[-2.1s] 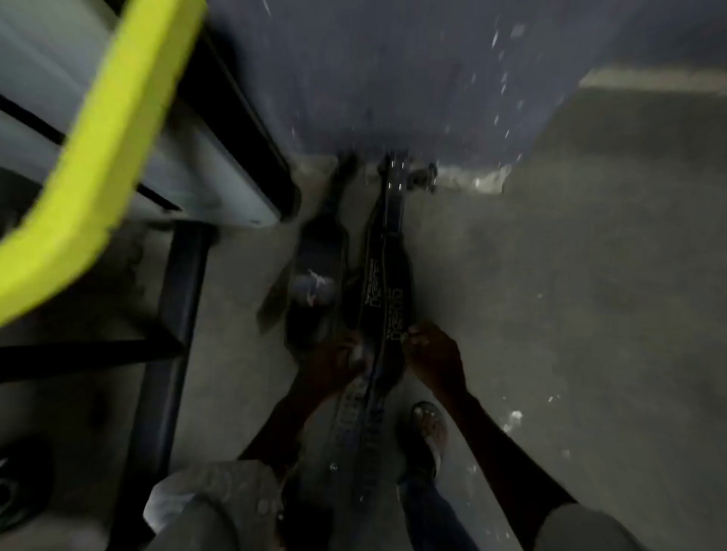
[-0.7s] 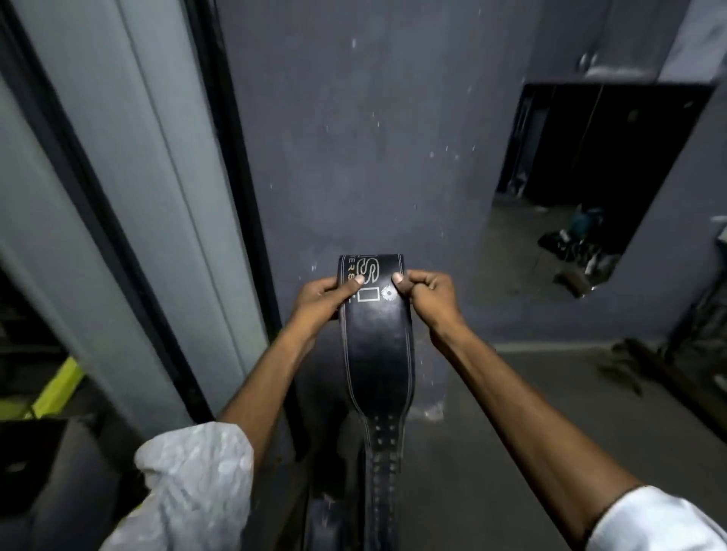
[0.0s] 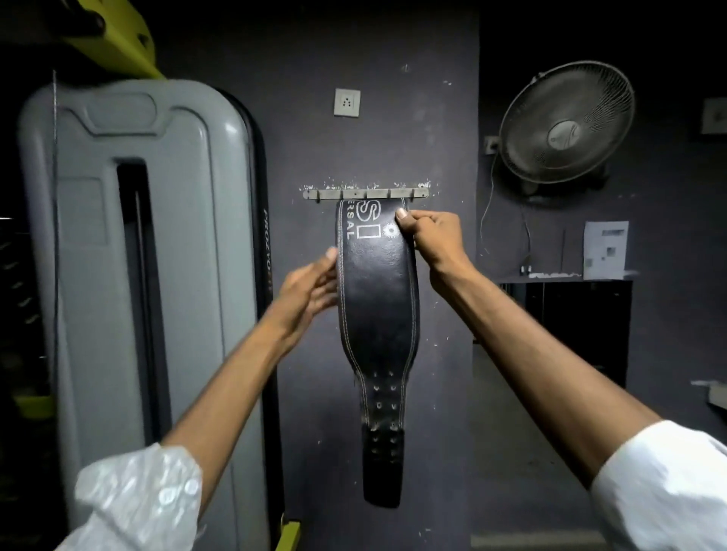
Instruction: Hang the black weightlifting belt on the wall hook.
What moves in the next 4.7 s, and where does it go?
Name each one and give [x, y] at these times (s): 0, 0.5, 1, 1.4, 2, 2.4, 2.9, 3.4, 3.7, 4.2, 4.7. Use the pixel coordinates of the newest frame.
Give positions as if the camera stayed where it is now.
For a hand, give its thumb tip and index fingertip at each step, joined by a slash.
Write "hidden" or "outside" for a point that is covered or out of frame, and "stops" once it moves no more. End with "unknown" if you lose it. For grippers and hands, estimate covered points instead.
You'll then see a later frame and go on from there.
black USI weightlifting belt: [375, 233] [372, 245] [370, 260] [363, 303] [393, 388] [448, 425] [416, 407] [391, 384] [391, 369] [403, 333] [415, 311]
left hand: [342, 258]/[353, 268] [364, 231]/[368, 233] [351, 259]/[356, 249] [351, 224]/[353, 232] [401, 226]/[394, 245] [423, 240]/[411, 246] [405, 233]/[405, 260] [385, 223]/[392, 237] [397, 241]/[405, 245] [408, 229]/[399, 216] [410, 204]/[404, 204]
right hand: [395, 216]/[407, 234] [386, 341]/[382, 334] [380, 220]/[374, 234] [378, 257]/[370, 254] [408, 235]/[406, 236] [447, 244]/[439, 270] [424, 253]/[425, 256] [411, 240]/[408, 261] [406, 227]/[406, 247] [416, 221]/[416, 226] [420, 195]/[422, 202]

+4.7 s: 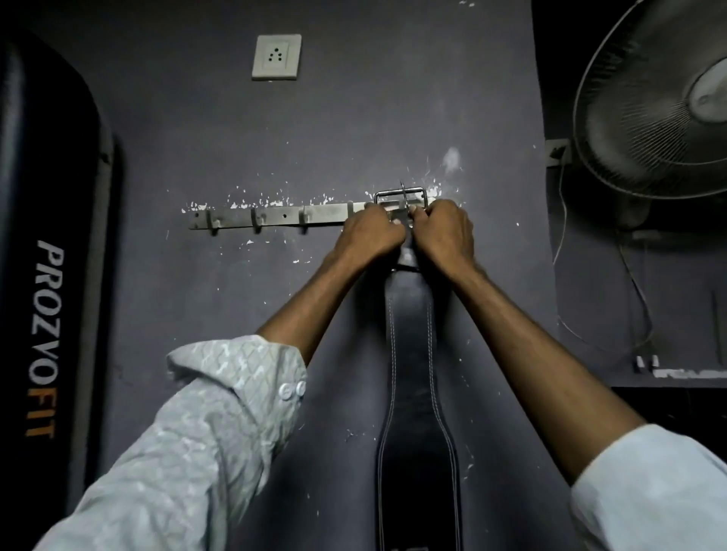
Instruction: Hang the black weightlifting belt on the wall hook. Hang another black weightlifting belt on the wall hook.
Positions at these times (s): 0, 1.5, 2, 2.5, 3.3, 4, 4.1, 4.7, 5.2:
black USI weightlifting belt: [417, 489] outside stops
black USI weightlifting belt: hidden hidden hidden hidden outside outside outside [61, 179] outside
left hand: [393, 226]/[382, 228] outside unknown
right hand: [416, 206]/[423, 223] outside unknown

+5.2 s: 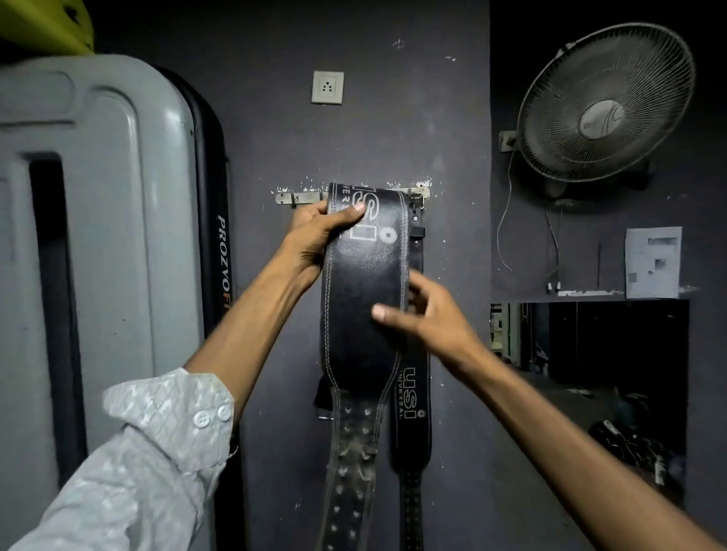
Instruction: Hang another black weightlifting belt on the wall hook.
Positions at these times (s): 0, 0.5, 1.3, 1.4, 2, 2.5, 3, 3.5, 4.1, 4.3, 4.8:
black USI weightlifting belt: [366, 233] [364, 256] [391, 377] [374, 395] [416, 426] [380, 401] [361, 371] [382, 338] [374, 350] [371, 362] outside
left hand: [365, 217]/[360, 215] [361, 251]/[363, 240] [395, 244]/[392, 247] [391, 225]/[382, 241] [405, 271]/[398, 262] [371, 233]/[373, 245] [359, 252]/[365, 243] [376, 211]/[376, 205] [371, 218]/[364, 199] [370, 228]/[365, 211] [363, 293]/[358, 279]
right hand: [374, 317]/[377, 282] [375, 201]/[360, 212] [412, 216]/[394, 222] [401, 227]/[400, 230] [422, 235]/[418, 250] [382, 270]/[375, 269] [380, 224]/[379, 236] [388, 204]/[388, 207] [383, 213]/[394, 211] [384, 223]/[393, 218] [373, 288]/[381, 277]

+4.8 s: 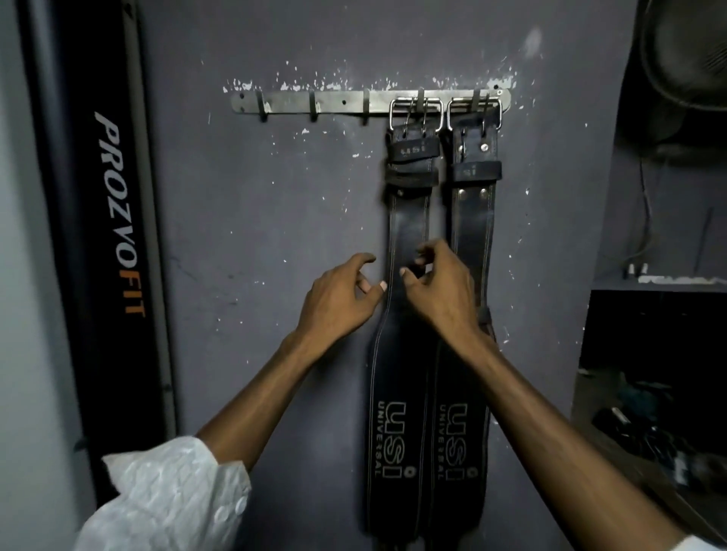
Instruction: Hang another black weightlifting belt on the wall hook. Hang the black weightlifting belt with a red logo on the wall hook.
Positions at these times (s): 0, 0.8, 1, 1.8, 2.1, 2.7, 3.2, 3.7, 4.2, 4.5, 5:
left hand: [385, 281]/[375, 253] outside outside outside outside outside unknown
right hand: [402, 271]/[418, 250] outside outside outside outside outside outside unknown

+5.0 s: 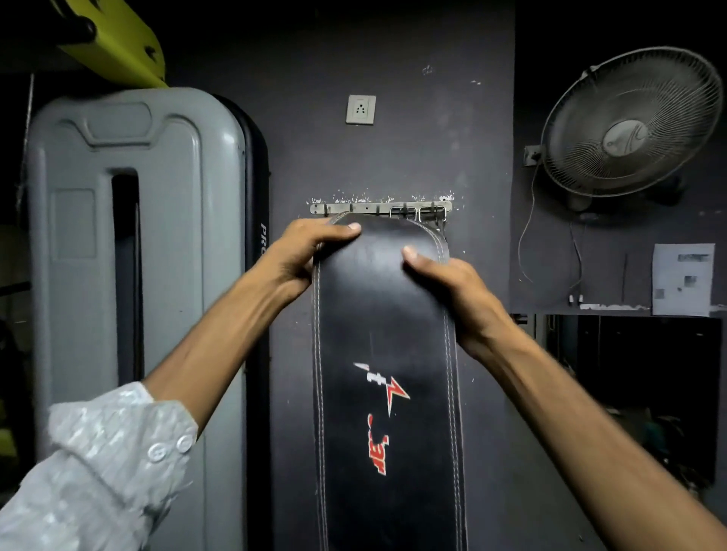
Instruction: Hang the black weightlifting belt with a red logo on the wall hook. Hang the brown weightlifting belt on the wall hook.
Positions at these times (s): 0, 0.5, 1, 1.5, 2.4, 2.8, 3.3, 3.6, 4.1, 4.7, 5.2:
black weightlifting belt with red logo: [384, 409] [387, 493] [404, 477] [384, 433] [374, 348] [375, 343] [368, 373] [364, 383] stops
left hand: [364, 235]/[359, 235] [370, 246]/[379, 279] [413, 297]/[411, 316] [368, 274]/[374, 293] [371, 218]/[367, 208] [369, 224]/[362, 208] [371, 259]/[365, 236] [362, 289]/[356, 264] [341, 418]/[338, 394] outside outside
right hand: [403, 253]/[389, 268] [399, 270]/[400, 275] [436, 243]/[428, 263] [382, 265]/[383, 261] [379, 219]/[387, 210] [375, 227]/[392, 208] [377, 247]/[385, 224] [373, 286]/[377, 267] [370, 402]/[371, 387] outside outside

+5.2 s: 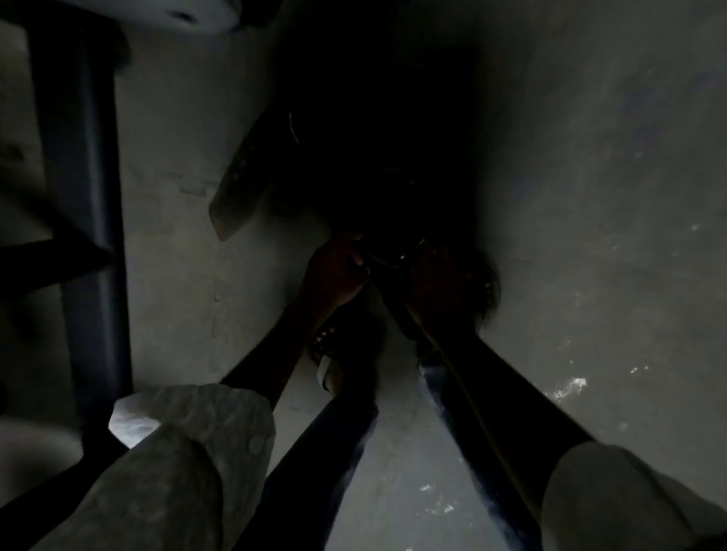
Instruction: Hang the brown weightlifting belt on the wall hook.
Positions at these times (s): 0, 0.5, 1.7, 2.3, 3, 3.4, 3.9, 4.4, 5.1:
brown leather weightlifting belt: [392, 233] [384, 246] hidden hidden hidden hidden hidden hidden hidden
left hand: [364, 268]/[358, 241] [347, 248]/[326, 242] unknown
right hand: [411, 275]/[418, 265] [418, 254]/[422, 222] unknown

